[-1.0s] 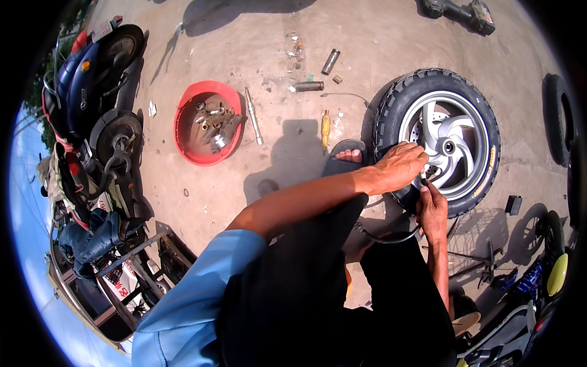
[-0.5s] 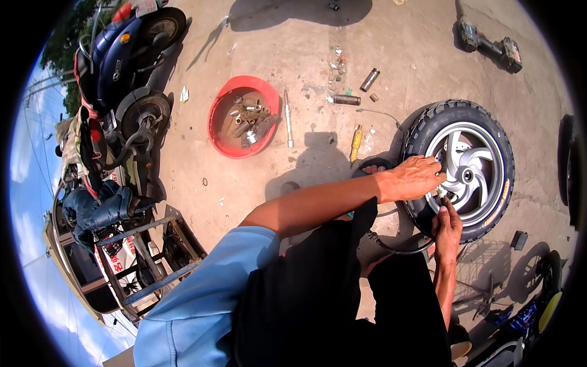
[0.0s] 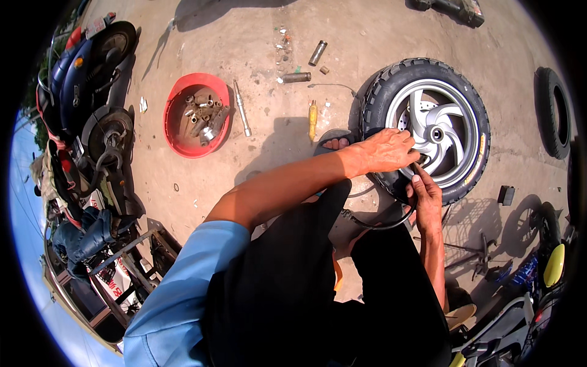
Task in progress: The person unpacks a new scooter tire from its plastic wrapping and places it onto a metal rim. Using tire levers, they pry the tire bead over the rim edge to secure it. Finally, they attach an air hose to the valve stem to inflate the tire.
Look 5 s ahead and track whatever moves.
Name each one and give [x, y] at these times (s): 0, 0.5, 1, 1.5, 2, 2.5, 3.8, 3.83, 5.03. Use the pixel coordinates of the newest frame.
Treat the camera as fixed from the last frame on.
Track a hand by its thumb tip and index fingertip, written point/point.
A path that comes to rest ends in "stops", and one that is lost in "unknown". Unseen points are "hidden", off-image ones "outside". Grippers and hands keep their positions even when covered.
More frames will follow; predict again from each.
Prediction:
black and teal air hose with metal chuck: [361, 223] [221, 120] [261, 105] stops
left hand: [404, 159]/[408, 154] [112, 86]/[106, 69] [302, 152]/[302, 147] [311, 128]/[313, 125] [391, 133]/[397, 129] [392, 138]/[396, 133] [392, 139]/[393, 135] [392, 138]/[393, 135] [391, 139]/[397, 133]
right hand: [415, 175]/[411, 165] [417, 173]/[418, 164] [399, 199]/[417, 167] [377, 189]/[399, 162] stops

